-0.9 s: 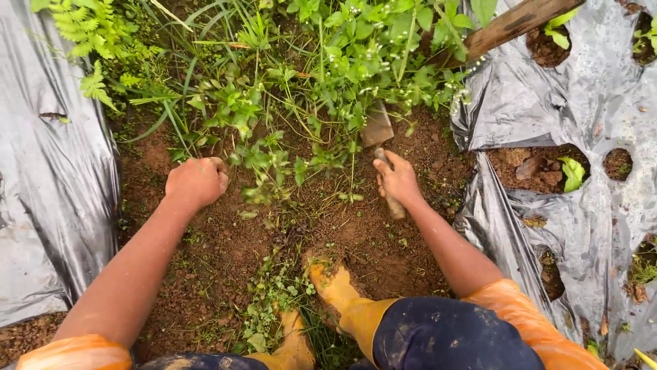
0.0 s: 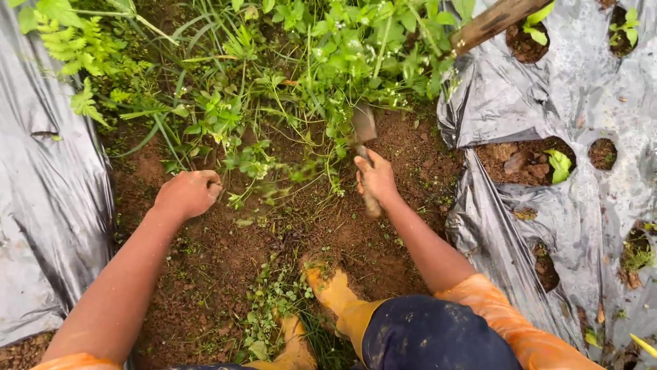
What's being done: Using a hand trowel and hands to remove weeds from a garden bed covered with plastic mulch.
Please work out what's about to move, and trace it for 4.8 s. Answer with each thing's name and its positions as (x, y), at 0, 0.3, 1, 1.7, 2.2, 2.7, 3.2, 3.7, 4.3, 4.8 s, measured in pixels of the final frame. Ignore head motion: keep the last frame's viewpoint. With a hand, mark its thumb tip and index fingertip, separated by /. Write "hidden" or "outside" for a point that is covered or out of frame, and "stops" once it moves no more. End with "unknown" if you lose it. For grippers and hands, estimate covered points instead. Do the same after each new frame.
flat metal trowel with wooden handle: (362, 150) (382, 172) (410, 166) (398, 159) (381, 140) (384, 139) (363, 140) stops
right hand: (358, 159)/(361, 151) (379, 188)/(382, 181) (401, 180)/(419, 156) (384, 181)/(398, 158) (369, 156)/(383, 134) (380, 155)/(387, 136) (364, 150)/(364, 138) (361, 150)/(362, 138) (361, 159)/(358, 149) (356, 168)/(353, 159)

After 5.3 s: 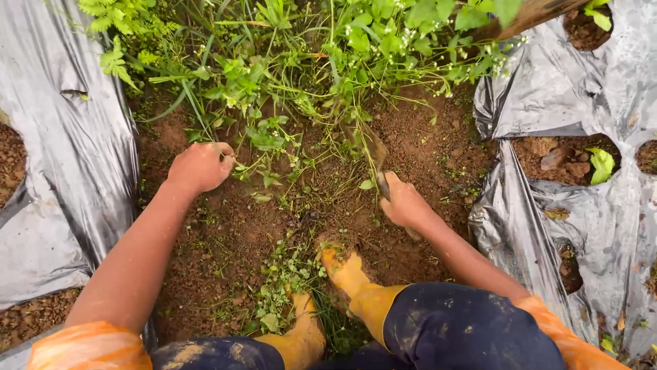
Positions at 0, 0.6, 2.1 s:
flat metal trowel with wooden handle: (381, 177) (401, 163) (315, 187)
left hand: (228, 159)/(229, 160) (233, 157)/(235, 161) (66, 140)/(67, 140)
right hand: (385, 206)/(385, 187) (401, 198)/(402, 183) (344, 218)/(327, 207)

